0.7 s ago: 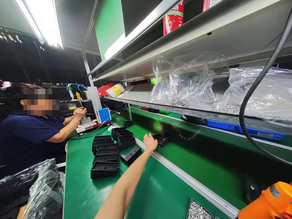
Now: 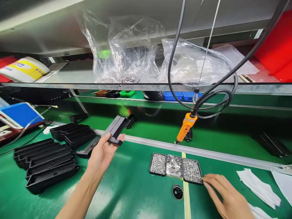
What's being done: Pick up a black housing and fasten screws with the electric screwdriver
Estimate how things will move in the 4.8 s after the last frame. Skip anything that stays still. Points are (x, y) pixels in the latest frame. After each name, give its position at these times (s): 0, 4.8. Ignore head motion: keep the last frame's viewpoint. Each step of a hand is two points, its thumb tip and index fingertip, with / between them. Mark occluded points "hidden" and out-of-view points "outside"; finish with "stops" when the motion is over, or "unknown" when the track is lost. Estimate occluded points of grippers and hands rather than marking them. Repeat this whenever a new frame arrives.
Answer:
black plastic housing: (114, 130) outside
left hand: (110, 135)/(115, 131) outside

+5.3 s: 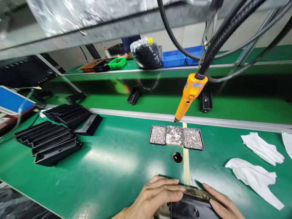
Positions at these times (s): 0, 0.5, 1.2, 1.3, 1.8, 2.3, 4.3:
black plastic housing: (196, 210) (191, 202) (191, 202) (191, 202) (200, 215) (198, 213) hidden
orange electric screwdriver: (188, 97) (188, 97) (188, 97) (188, 97) (188, 97) (188, 97) (197, 105)
small metal washer: hidden hidden (173, 138) (176, 152) (195, 211) (196, 212) hidden
left hand: outside/(185, 196) (171, 135)/(172, 133) (177, 133)/(174, 139) (180, 148)/(177, 152) (193, 213)/(196, 213) outside/(194, 213) (171, 151)/(174, 150)

